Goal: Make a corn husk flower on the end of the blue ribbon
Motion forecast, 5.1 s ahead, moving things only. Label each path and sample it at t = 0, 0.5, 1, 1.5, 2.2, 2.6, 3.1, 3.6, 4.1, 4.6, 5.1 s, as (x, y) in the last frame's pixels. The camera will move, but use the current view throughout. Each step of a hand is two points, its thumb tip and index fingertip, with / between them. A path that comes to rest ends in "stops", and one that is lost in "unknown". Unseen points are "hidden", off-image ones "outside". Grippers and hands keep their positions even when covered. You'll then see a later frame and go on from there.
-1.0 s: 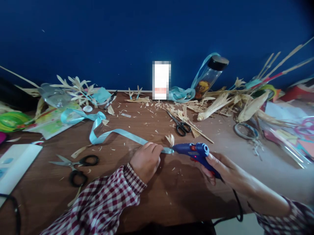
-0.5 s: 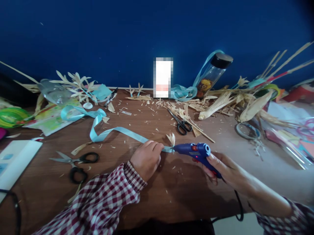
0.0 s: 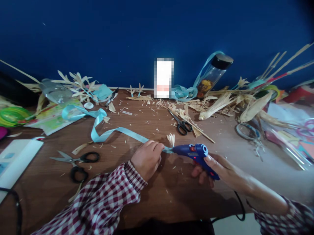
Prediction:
blue hot glue gun: (197, 153) (197, 151) (201, 149) (193, 150) (199, 156) (202, 156) (205, 155) (204, 155) (237, 142) (252, 131) (251, 134)
left hand: (158, 152)/(163, 151) (158, 152)/(162, 152) (157, 152)/(163, 152) (157, 153)/(163, 152) (159, 152)/(163, 152) (159, 152)/(162, 152) (158, 152)/(162, 152) (158, 152)/(162, 152) (159, 151)/(164, 151) (159, 150)/(164, 151) (160, 149)/(166, 145)
right hand: (202, 155)/(192, 164) (204, 153)/(196, 168) (206, 153)/(201, 168) (199, 155)/(196, 169) (204, 160)/(202, 175) (208, 161)/(204, 176) (209, 160)/(206, 175) (209, 159)/(207, 175) (243, 148)/(238, 153) (251, 137)/(258, 135) (205, 141)/(201, 140)

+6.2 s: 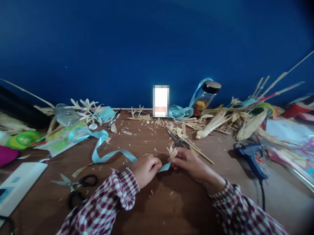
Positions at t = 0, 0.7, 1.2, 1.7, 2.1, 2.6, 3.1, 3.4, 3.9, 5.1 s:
light blue satin ribbon: (103, 159) (104, 162) (106, 166) (107, 166) (109, 165) (111, 166) (112, 166) (112, 166) (112, 166) (109, 167)
small corn husk flower: (172, 153) (170, 157) (167, 160) (166, 161) (168, 160) stops
left hand: (160, 163)/(160, 170) (161, 172)/(161, 173) (157, 177)/(166, 174) (159, 177)/(167, 173) (164, 178)/(167, 178) (166, 181)/(167, 184) (166, 180)/(165, 185) (164, 178)/(166, 183) (164, 178)/(169, 178) (162, 177)/(166, 177)
right hand: (171, 160)/(171, 159) (169, 163)/(170, 163) (167, 167)/(167, 170) (166, 166)/(168, 170) (165, 168)/(168, 170) (166, 171)/(172, 172) (166, 172)/(170, 174) (165, 171)/(170, 172) (168, 166)/(169, 168) (167, 169)/(172, 169)

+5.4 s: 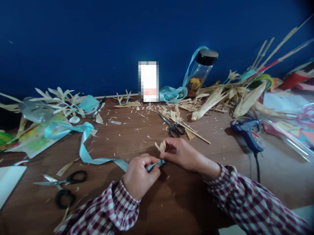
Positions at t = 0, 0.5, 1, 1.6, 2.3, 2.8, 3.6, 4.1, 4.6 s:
light blue satin ribbon: (93, 161) (94, 162) (93, 163) (92, 163) (90, 163) (88, 163) stops
left hand: (157, 165)/(161, 166) (160, 165)/(160, 168) (161, 163)/(159, 166) (158, 163)/(159, 165) (156, 161)/(158, 162) (155, 160)/(157, 161) (156, 158)/(157, 159) stops
right hand: (161, 157)/(164, 155) (161, 156)/(164, 153) (160, 154)/(162, 152) (162, 154)/(158, 148) (161, 153)/(161, 149) (162, 157)/(158, 145) (162, 157)/(159, 154) stops

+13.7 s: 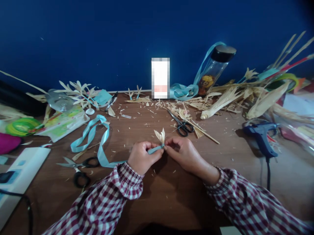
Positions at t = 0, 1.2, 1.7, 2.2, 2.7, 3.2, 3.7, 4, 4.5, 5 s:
small corn husk flower: (161, 138) (161, 138) (145, 126) (155, 132) (156, 137) (168, 144) (172, 142) (171, 144) stops
left hand: (163, 150)/(162, 153) (161, 150)/(160, 153) (150, 139)/(148, 140) (163, 145)/(157, 147) (162, 154)/(159, 154) (172, 159)/(167, 163) (166, 153)/(164, 156) (164, 156)/(164, 154) (166, 163)/(171, 159) (170, 163)/(171, 160)
right hand: (165, 147)/(164, 148) (164, 145)/(163, 146) (232, 113)/(227, 119) unknown

